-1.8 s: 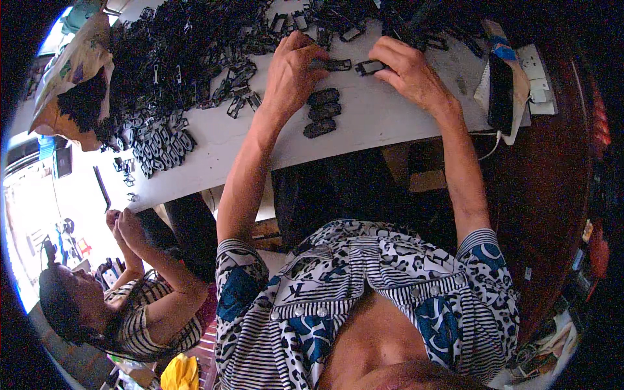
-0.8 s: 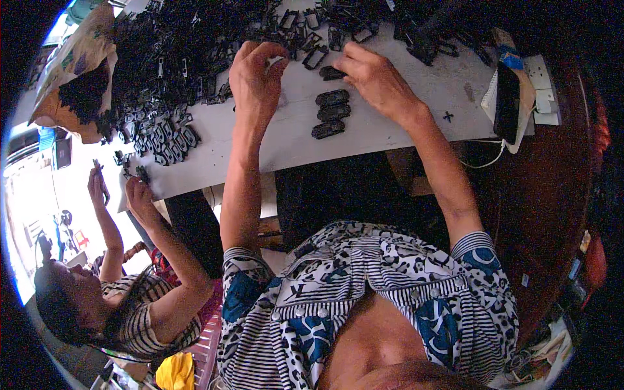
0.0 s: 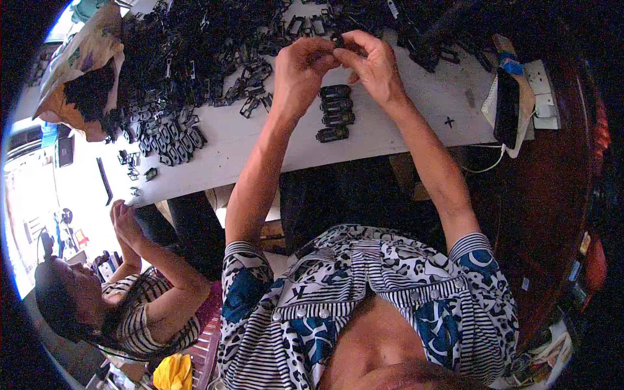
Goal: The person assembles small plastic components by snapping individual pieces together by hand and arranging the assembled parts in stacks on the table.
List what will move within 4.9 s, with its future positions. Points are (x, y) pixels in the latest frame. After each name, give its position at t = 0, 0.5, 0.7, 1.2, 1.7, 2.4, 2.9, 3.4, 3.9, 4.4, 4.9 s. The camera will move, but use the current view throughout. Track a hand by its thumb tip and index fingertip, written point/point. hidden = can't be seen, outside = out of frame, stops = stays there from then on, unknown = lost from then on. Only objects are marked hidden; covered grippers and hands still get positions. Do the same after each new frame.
black plastic buckle frame: (338, 43) (346, 58) (355, 57) (362, 67) (361, 67) (360, 68) (358, 63) (333, 65) (325, 69) stops
black plastic buckle insert: hidden (318, 45) (315, 52) (317, 52) (317, 57) (320, 61) (321, 63) (322, 67) (324, 69) stops
left hand: (332, 58)/(328, 49) (312, 49)/(310, 42) (313, 52)/(308, 46) (319, 63)/(313, 56) (315, 59)/(311, 52) (318, 58)/(321, 55) (317, 70)/(313, 50) (320, 78)/(317, 58) (322, 78)/(317, 59) (321, 79)/(319, 64) (318, 79)/(321, 64)
right hand: (328, 53)/(334, 42) (343, 66)/(342, 47) (347, 65)/(348, 46) (357, 76)/(358, 57) (356, 77)/(357, 58) (354, 79)/(355, 60) (353, 74)/(354, 55) (338, 70)/(331, 54) (341, 74)/(333, 59) (342, 76)/(337, 62) (344, 71)/(341, 64)

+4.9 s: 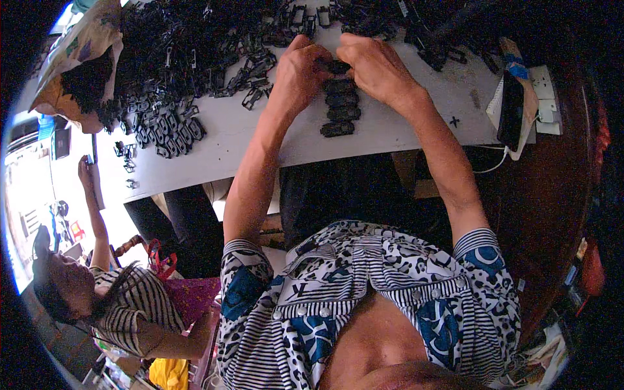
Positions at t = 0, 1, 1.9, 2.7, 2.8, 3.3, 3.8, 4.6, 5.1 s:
black assembled plastic buckle: (337, 129) (336, 143) hidden (201, 154) stops
black assembled plastic buckle: (343, 114) (342, 130) hidden (207, 147) stops
black assembled plastic buckle: (341, 99) (343, 112) (239, 138) (220, 142) stops
black plastic buckle insert: (339, 86) (339, 96) hidden (220, 126) stops
black plastic buckle frame: (335, 66) (345, 82) (247, 114) (231, 118) stops
black plastic buckle insert: (334, 66) (345, 79) hidden hidden hidden hidden hidden hidden hidden
black plastic buckle insert: hidden (274, 96) hidden (293, 91) (297, 92) (316, 96) (321, 103) (321, 102) (331, 105)
black plastic buckle frame: hidden hidden hidden hidden hidden (375, 27) (419, 72) (390, 73) (360, 89)
left hand: (325, 73)/(328, 57) (347, 158)/(346, 124) (248, 146)/(244, 125) (288, 103)/(278, 86) (295, 95)/(287, 79) (320, 105)/(323, 86) (319, 119)/(313, 95) (316, 114)/(306, 94) (322, 117)/(317, 97)
right hand: (351, 66)/(349, 59) (354, 86)/(348, 69) (264, 121)/(249, 107) (301, 88)/(296, 80) (301, 94)/(298, 84) (385, 43)/(373, 30) (406, 76)/(405, 62) (383, 81)/(396, 68) (364, 101)/(361, 83)

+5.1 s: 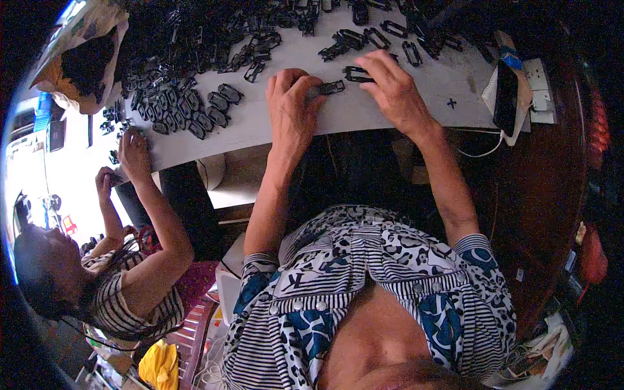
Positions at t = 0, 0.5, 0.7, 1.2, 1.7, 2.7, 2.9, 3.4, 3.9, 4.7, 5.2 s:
black plastic buckle frame: (359, 74) (339, 89) (336, 91) (333, 92) hidden hidden hidden hidden hidden hidden hidden
black plastic buckle insert: (332, 52) (332, 52) (332, 52) (332, 52) (331, 52) (323, 63) (329, 64) (333, 65) (332, 67) (332, 65) (341, 76)
black plastic buckle frame: hidden (384, 59) (384, 59) (384, 59) (384, 59) hidden hidden (387, 56) (338, 44) (336, 62) (341, 71)
left hand: (320, 101)/(316, 80) (325, 102)/(322, 82) (326, 103)/(323, 82) (320, 80)/(310, 60) (327, 62)/(321, 47) (319, 72)/(315, 55) (325, 72)/(322, 55) (326, 75)/(322, 57) (332, 47)/(327, 47) (322, 76)/(320, 56) (321, 76)/(319, 56)
right hand: (363, 87)/(360, 68) (348, 93)/(342, 78) (349, 97)/(347, 85) (487, 345)/(524, 326) (496, 359)/(526, 336) (337, 46)/(335, 30) (348, 42)/(343, 27) (389, 62)/(389, 45) (346, 60)/(350, 33) (343, 72)/(342, 54) (355, 79)/(353, 63)

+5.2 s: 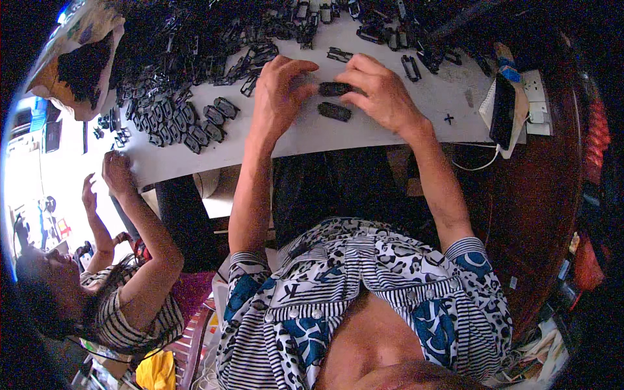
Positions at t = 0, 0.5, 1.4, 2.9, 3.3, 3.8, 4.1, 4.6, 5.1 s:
black plastic buckle insert: (339, 55) (336, 58) (331, 59) (340, 90) hidden hidden hidden hidden hidden
black plastic buckle frame: (410, 67) (397, 65) (344, 58) (343, 85) stops
black plastic buckle insert: hidden hidden hidden hidden (292, 33) (278, 26) (279, 17) (309, 31) (313, 44)
black plastic buckle frame: hidden hidden hidden (366, 38) (363, 35) (357, 36) (356, 51) (363, 45) (370, 40)
left hand: (314, 89)/(313, 69) (327, 64)/(328, 45) (323, 69)/(324, 50) (295, 45)/(298, 33) (293, 38)/(292, 23) (280, 30)/(273, 14) (286, 25)/(281, 10) (316, 33)/(311, 24) (315, 48)/(312, 28)
right hand: (348, 92)/(346, 75) (391, 70)/(396, 51) (344, 66)/(342, 47) (362, 45)/(363, 32) (365, 41)/(368, 27) (363, 28)/(376, 20) (352, 50)/(357, 41) (318, 43)/(323, 25) (377, 18)/(378, 4)

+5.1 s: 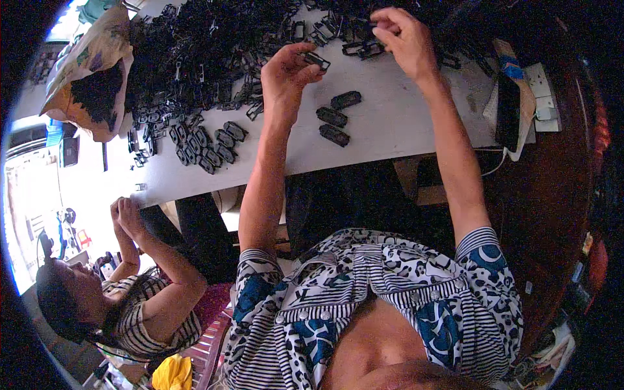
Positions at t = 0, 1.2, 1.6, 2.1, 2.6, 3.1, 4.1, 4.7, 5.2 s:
black plastic buckle frame: (346, 99) (346, 99) (346, 99) (346, 99) (333, 101) (334, 114) stops
black plastic buckle insert: (315, 60) (336, 76) (330, 75) (346, 80) (343, 88) (339, 96) hidden hidden hidden
black plastic buckle frame: (371, 51) (380, 67) (338, 73) (345, 80) (338, 90) (339, 101) stops
black plastic buckle frame: (353, 48) (353, 48) (353, 48) (353, 48) (353, 48) (354, 48) (362, 67) (366, 66) (357, 63)
black plastic buckle insert: hidden hidden hidden hidden hidden hidden (310, 49) (312, 54) (329, 70)
left hand: (318, 65)/(313, 45) (330, 85)/(326, 66) (332, 87)/(326, 66) (320, 105)/(314, 80) (331, 141)/(325, 108) (312, 96)/(305, 76) (322, 60)/(314, 67) (323, 65)/(320, 45) (323, 72)/(323, 57)
right hand: (375, 28)/(374, 14) (381, 74)/(389, 59) (348, 77)/(342, 62) (356, 88)/(355, 71) (348, 104)/(348, 78) (359, 60)/(354, 43) (362, 71)/(364, 56) (364, 73)/(369, 56) (358, 71)/(358, 54)

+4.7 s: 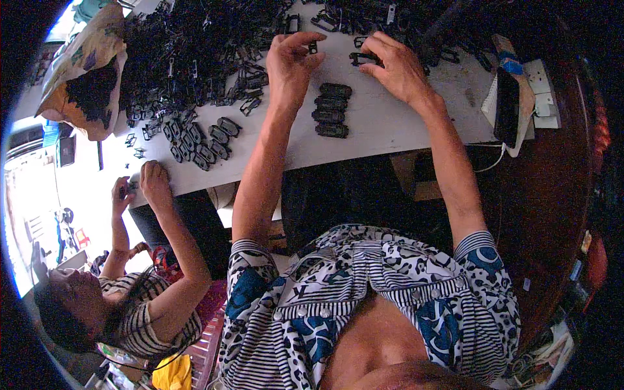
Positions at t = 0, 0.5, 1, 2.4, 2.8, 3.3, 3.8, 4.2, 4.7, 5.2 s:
black plastic buckle frame: (364, 59) (354, 57) (335, 62) (341, 82) stops
black plastic buckle insert: (308, 48) (326, 64) (323, 63) (341, 82) stops
black plastic buckle frame: hidden hidden hidden (360, 48) (353, 52) (354, 44) (370, 34) (360, 45) (346, 54) (340, 54)
black plastic buckle insert: hidden hidden hidden (325, 33) (317, 30) (338, 28) (340, 45) (337, 54) stops
left hand: (320, 59)/(316, 39) (319, 66)/(319, 50) (322, 73)/(318, 55) (310, 33)/(321, 25) (316, 37)/(316, 27) (346, 38)/(342, 24) (347, 54)/(346, 37) (329, 63)/(328, 46) stops
right hand: (362, 67)/(367, 50) (356, 65)/(356, 47) (341, 67)/(338, 51) (364, 51)/(363, 41) (348, 56)/(346, 39) (355, 44)/(347, 23) (363, 41)/(367, 22) (353, 55)/(355, 37) (349, 61)/(346, 43) (349, 61)/(344, 45)

